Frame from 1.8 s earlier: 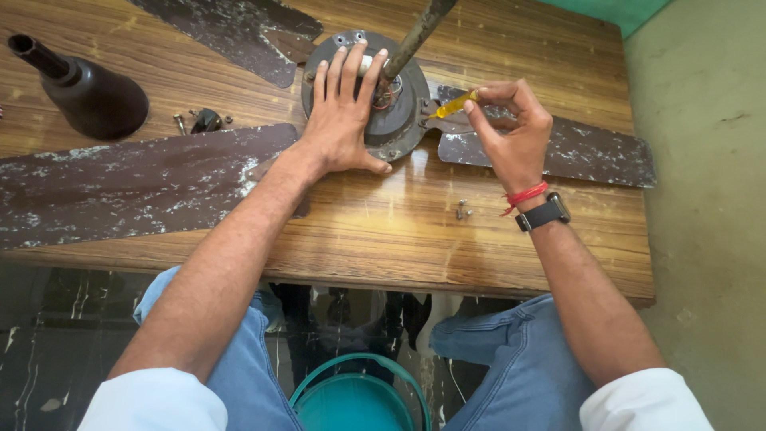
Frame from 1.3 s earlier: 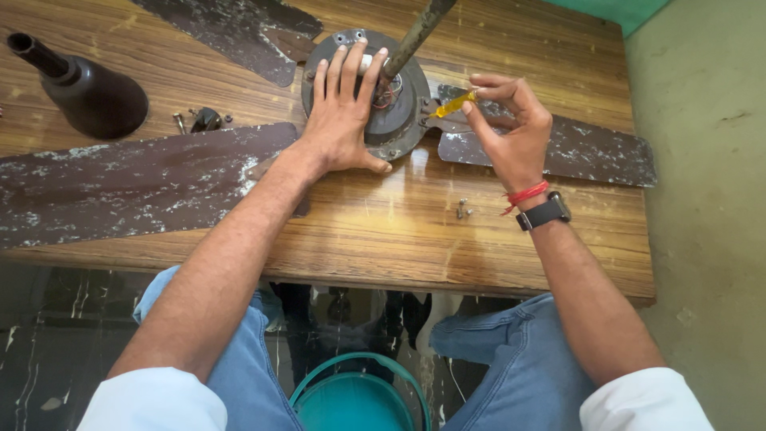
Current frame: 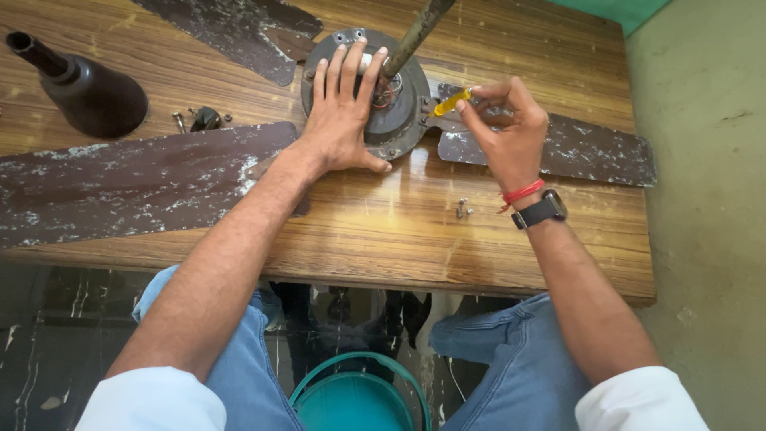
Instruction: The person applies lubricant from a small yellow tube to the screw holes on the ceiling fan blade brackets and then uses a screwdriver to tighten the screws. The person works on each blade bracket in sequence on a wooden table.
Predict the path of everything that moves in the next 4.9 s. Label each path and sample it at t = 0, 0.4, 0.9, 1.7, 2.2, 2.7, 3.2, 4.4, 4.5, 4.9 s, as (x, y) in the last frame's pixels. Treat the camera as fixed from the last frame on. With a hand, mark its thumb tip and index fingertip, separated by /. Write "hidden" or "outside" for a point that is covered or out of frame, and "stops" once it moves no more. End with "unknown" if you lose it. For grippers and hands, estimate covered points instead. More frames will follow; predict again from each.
yellow screwdriver: (451, 103) (449, 105) (454, 107) (458, 120) (470, 144) (457, 173) (438, 186) (478, 184) (482, 196) (475, 220)
left hand: (384, 173)/(380, 54) (384, 172)/(381, 53) (385, 173)/(380, 54) (385, 168)/(377, 46) (383, 165)/(372, 38) (379, 191)/(344, 72) (318, 203)/(283, 136) (311, 201)/(297, 174) (310, 198)/(298, 173) (310, 191)/(299, 173)
right hand: (463, 103)/(476, 92) (457, 105)/(464, 85) (463, 100)/(477, 96) (472, 122)/(486, 117) (497, 140)/(501, 129) (468, 168)/(475, 145) (445, 193)/(455, 170) (503, 172)/(503, 154) (508, 178)/(498, 159) (478, 200)/(467, 199)

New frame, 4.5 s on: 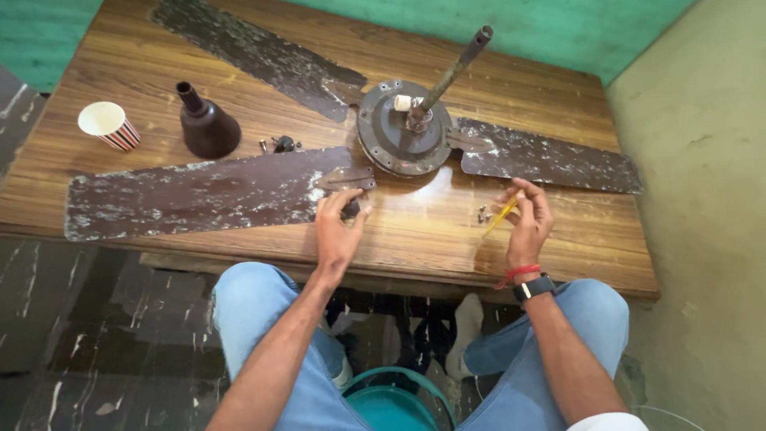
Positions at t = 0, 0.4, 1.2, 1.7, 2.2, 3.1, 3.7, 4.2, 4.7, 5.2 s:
yellow screwdriver: (504, 212) (499, 232) (383, 184) (394, 209) (424, 176) (509, 207) (489, 177) (428, 155) (414, 182) (419, 203)
brown fan blade with chipped paint: (215, 194) (215, 194) (214, 198) (196, 231) (209, 263) (248, 266) (241, 291) (246, 289) stops
small metal screw: (482, 211) (482, 211) (482, 211) (482, 211) (482, 211) (484, 211) (457, 177) (395, 154) hidden hidden
left hand: (369, 212)/(360, 193) (368, 208)/(360, 193) (339, 213)/(341, 220) (326, 204)/(328, 202) (358, 207)/(341, 198) (376, 208)/(364, 201) (374, 204)/(364, 201) (374, 202)/(372, 202) (376, 201)/(373, 197) (419, 242)/(416, 253)
right hand: (524, 197)/(516, 183) (501, 216)/(492, 216) (357, 175)/(354, 181) (367, 169)/(363, 175) (402, 170)/(393, 172) (488, 219)/(488, 212) (463, 181)/(459, 176) (402, 154)/(399, 149) (391, 179)/(392, 193) (388, 189)/(383, 195)

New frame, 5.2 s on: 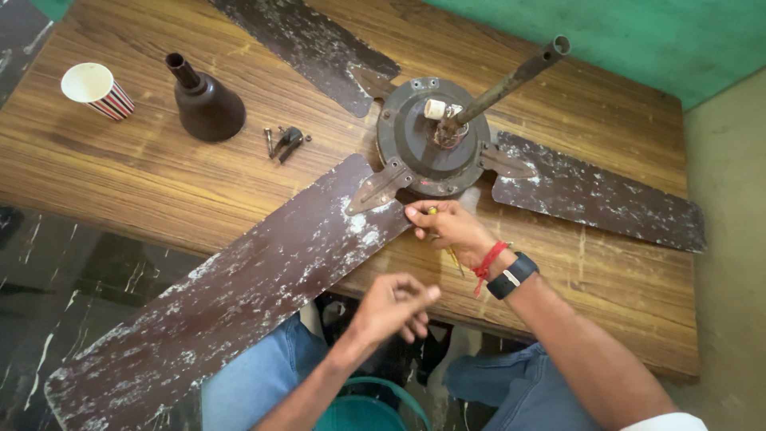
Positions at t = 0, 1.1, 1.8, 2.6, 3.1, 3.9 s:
yellow screwdriver: (443, 233) (445, 218) (458, 221) (485, 201) (490, 204) (498, 208)
brown fan blade with chipped paint: (237, 303) (256, 298) (299, 314) (322, 286) (332, 306) (381, 257)
left hand: (435, 286)/(429, 293) (408, 196)/(386, 172) (410, 189)/(377, 177) (408, 191)/(372, 183) (421, 199)/(389, 179) (440, 169)/(398, 112)
right hand: (410, 212)/(403, 216) (418, 205)/(410, 210) (432, 225)/(427, 223) (463, 200)/(459, 196) (469, 185)/(462, 197) (475, 188)/(471, 192)

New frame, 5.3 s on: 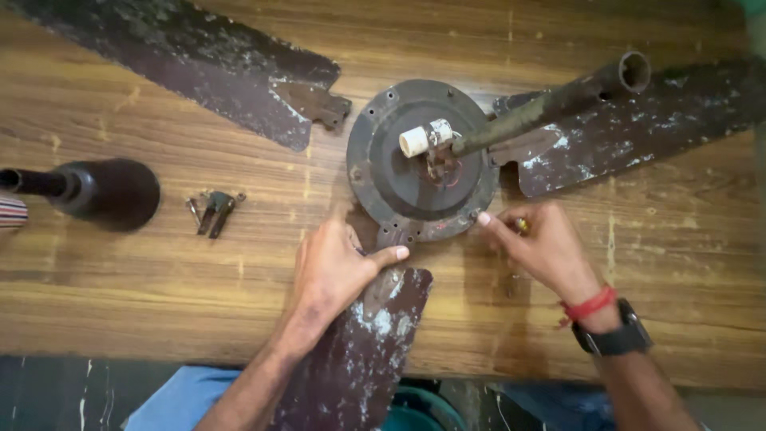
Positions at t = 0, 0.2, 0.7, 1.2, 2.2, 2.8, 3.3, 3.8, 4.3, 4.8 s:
yellow screwdriver: (521, 224) (520, 228) (483, 248) (459, 262) stops
brown fan blade with chipped paint: (343, 377) (352, 372) (359, 379) (359, 381) (359, 381) (359, 382) (358, 382) (359, 381) (358, 382) (350, 383)
left hand: (404, 254)/(358, 214) (403, 250)/(374, 238) (404, 259)/(382, 255) (408, 261)/(389, 256) (404, 259)/(389, 264) (403, 258)/(390, 260) (402, 258)/(390, 260) (405, 257)/(389, 260) (403, 255)/(389, 259) (402, 255)/(380, 268)
right hand: (480, 220)/(487, 237) (486, 229)/(477, 239) (444, 243)/(435, 223) (420, 259)/(417, 230) stops

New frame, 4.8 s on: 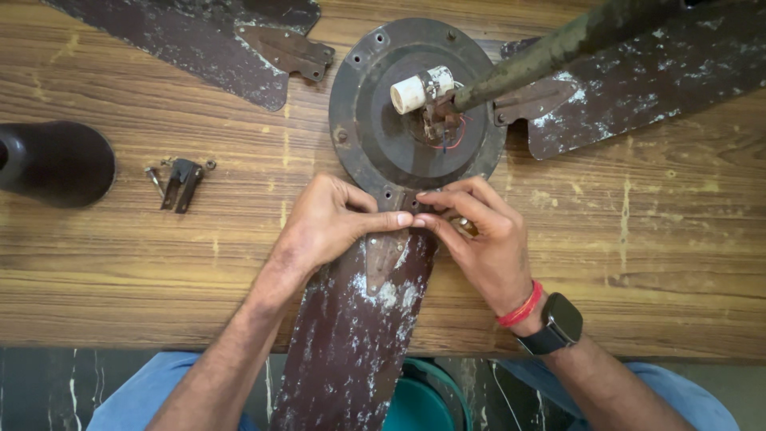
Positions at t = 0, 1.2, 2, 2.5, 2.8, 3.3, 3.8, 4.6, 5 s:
yellow screwdriver: (467, 226) (476, 222) (469, 229) (466, 228) (465, 229) (464, 232) (466, 225) (473, 209) (501, 195)
left hand: (402, 221)/(378, 235) (404, 223)/(392, 223) (402, 222)/(375, 233) (401, 223)/(380, 229) stops
right hand: (423, 221)/(421, 193) (436, 208)/(426, 186) (426, 211)/(419, 191) (423, 212)/(420, 195) (422, 213)/(419, 196) (424, 211)/(417, 194) (418, 213)/(421, 194) (499, 183)/(489, 143) (511, 197)/(492, 145)

